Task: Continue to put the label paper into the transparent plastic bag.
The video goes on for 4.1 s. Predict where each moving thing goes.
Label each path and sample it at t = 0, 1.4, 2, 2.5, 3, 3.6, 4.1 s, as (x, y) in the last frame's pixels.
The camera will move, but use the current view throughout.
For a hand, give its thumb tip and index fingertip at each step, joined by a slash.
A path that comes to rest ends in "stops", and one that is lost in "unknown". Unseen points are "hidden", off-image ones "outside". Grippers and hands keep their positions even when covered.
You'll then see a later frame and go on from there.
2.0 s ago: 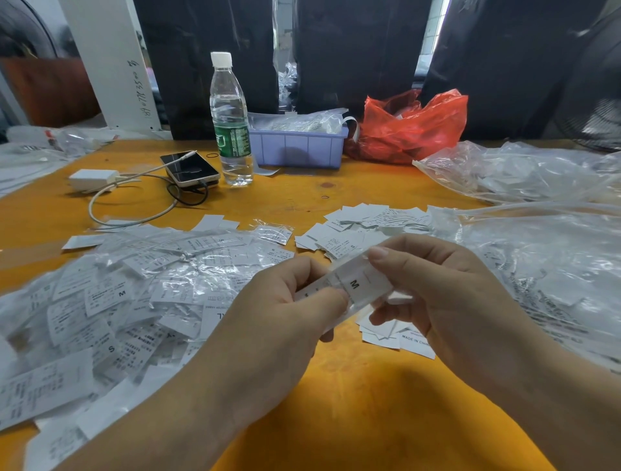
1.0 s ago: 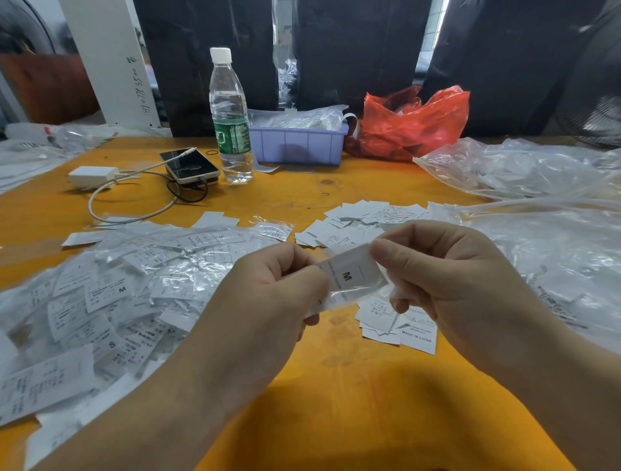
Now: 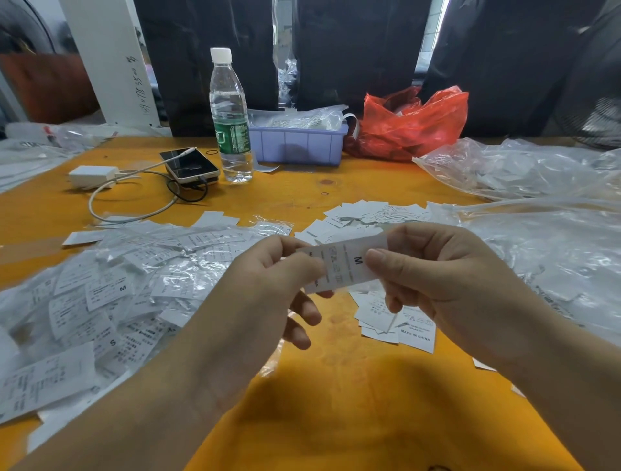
white size M label: (343, 263) (362, 253) (379, 259) (255, 300) stops
small transparent plastic bag: (349, 264) (362, 256) (375, 263) (255, 302) stops
left hand: (319, 268)/(334, 263) (318, 256)/(337, 279) (331, 254)/(342, 284) (253, 265)/(245, 287) (287, 272)/(271, 274) (397, 349)/(409, 312) (400, 334)/(397, 279)
right hand: (370, 265)/(357, 269) (375, 257)/(361, 264) (363, 271)/(358, 276) (363, 260)/(363, 256) (360, 284)/(361, 284) (366, 284)/(359, 284) (394, 283)/(374, 271)

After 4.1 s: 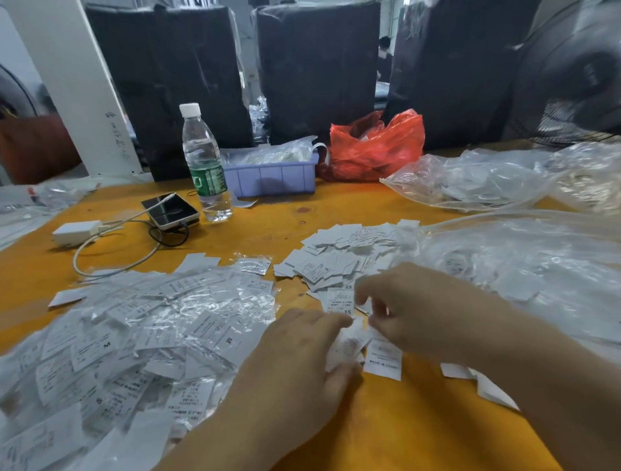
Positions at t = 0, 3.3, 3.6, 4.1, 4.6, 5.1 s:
left hand: (369, 355)/(363, 302) (395, 264)/(407, 277) (446, 291)/(454, 292) (467, 352)/(478, 348) (470, 356)/(486, 342) (469, 358)/(481, 351)
right hand: (362, 306)/(344, 296) (396, 281)/(420, 274) (498, 263)/(503, 266) (505, 304)/(499, 305) (503, 296)/(509, 295) (503, 296)/(502, 299)

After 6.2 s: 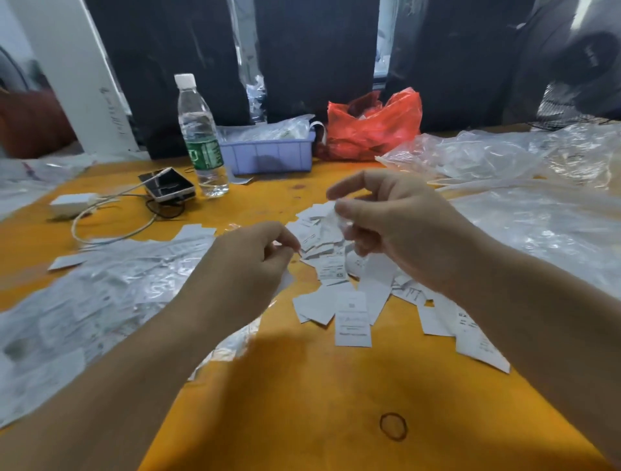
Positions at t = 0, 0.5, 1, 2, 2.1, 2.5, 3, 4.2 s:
white size XL label: (283, 282) (279, 289) (286, 290) (289, 250) (277, 247) (275, 250) (272, 254) (273, 232)
small transparent plastic bag: (340, 219) (302, 252) (302, 253) (303, 253) (309, 256) (317, 252) (318, 249) (302, 267)
left hand: (288, 240)/(303, 250) (268, 241)/(290, 242) (287, 244)/(294, 230) (296, 253)/(307, 249) (288, 246)/(297, 243) (276, 241)/(276, 221) (284, 247)/(284, 222) (312, 250)/(308, 254)
right hand: (334, 207)/(325, 199) (320, 263)/(315, 246) (286, 276)/(288, 289) (301, 254)/(298, 263) (304, 260)/(302, 249) (310, 260)/(308, 214) (302, 275)/(302, 227) (290, 261)/(297, 266)

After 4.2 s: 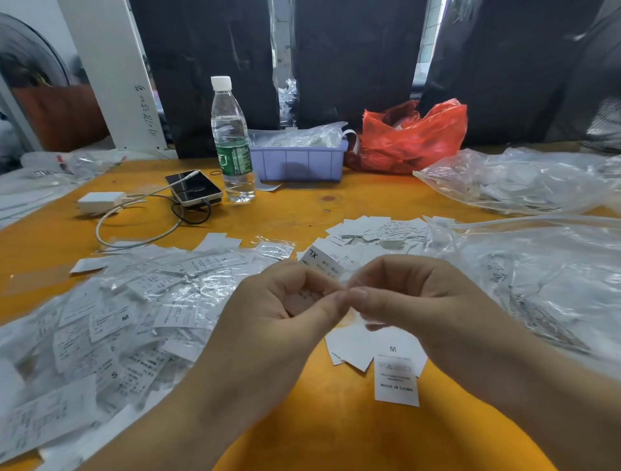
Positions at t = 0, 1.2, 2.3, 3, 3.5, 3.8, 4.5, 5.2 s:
white size XL label: (316, 266) (314, 285) (319, 298) (335, 322) (334, 314) (335, 318) (300, 270) (320, 274)
small transparent plastic bag: (349, 311) (377, 327) (375, 330) (377, 331) (373, 327) (375, 333) (369, 298) (384, 304)
left hand: (364, 295)/(355, 294) (329, 313)/(342, 252) (333, 326)/(355, 265) (348, 356)/(377, 285) (343, 308)/(355, 310) (350, 310)/(357, 310) (285, 267)/(301, 273) (304, 274)/(323, 273)
right hand: (337, 304)/(341, 308) (363, 305)/(362, 326) (360, 308)/(361, 329) (360, 309)/(356, 326) (359, 305)/(357, 321) (353, 311)/(358, 328) (366, 272)/(379, 314) (370, 269)/(375, 306)

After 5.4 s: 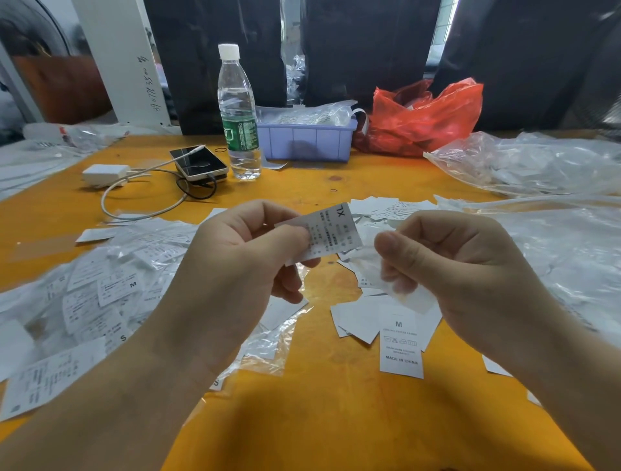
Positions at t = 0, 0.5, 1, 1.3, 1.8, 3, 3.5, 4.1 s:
white size XL label: (321, 234) (327, 237) (328, 235) (329, 235) (323, 234) (321, 249) (320, 280) hidden
small transparent plastic bag: (393, 275) (391, 263) (393, 262) (393, 262) (392, 261) (385, 271) (360, 280) (355, 281)
left hand: (307, 230)/(325, 233) (317, 236)/(331, 230) (317, 233)/(330, 226) (319, 230)/(330, 225) (314, 230)/(323, 231) (311, 247)/(333, 253) (361, 274)/(357, 299) (366, 260)/(368, 280)
right hand: (381, 237)/(383, 269) (385, 228)/(389, 258) (378, 226)/(391, 254) (385, 225)/(394, 254) (383, 226)/(392, 252) (370, 244)/(358, 256) (365, 276)/(342, 278) (347, 288)/(343, 286)

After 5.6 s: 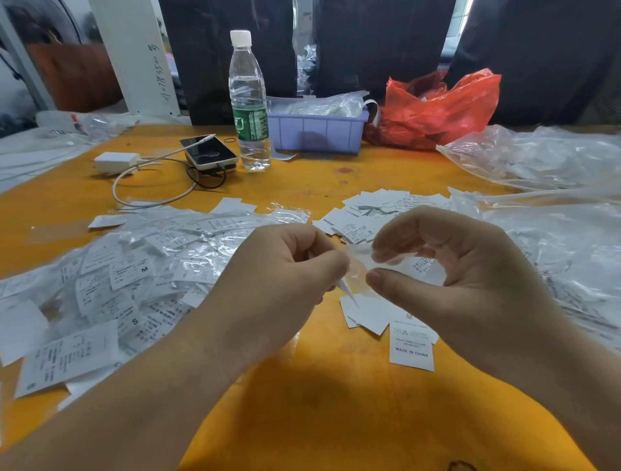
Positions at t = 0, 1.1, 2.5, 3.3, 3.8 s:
white size XL label: (344, 288) (323, 241) (331, 218) (339, 240) (351, 256)
small transparent plastic bag: (374, 267) (380, 277) (392, 269) (399, 271) (403, 277)
left hand: (347, 258)/(351, 272) (316, 215)/(327, 228) (328, 223)/(336, 195) (344, 241)/(352, 223) (348, 254)/(362, 239)
right hand: (363, 279)/(369, 255) (379, 270)/(368, 267) (385, 268)/(383, 261) (381, 267)/(391, 257) (384, 257)/(389, 266)

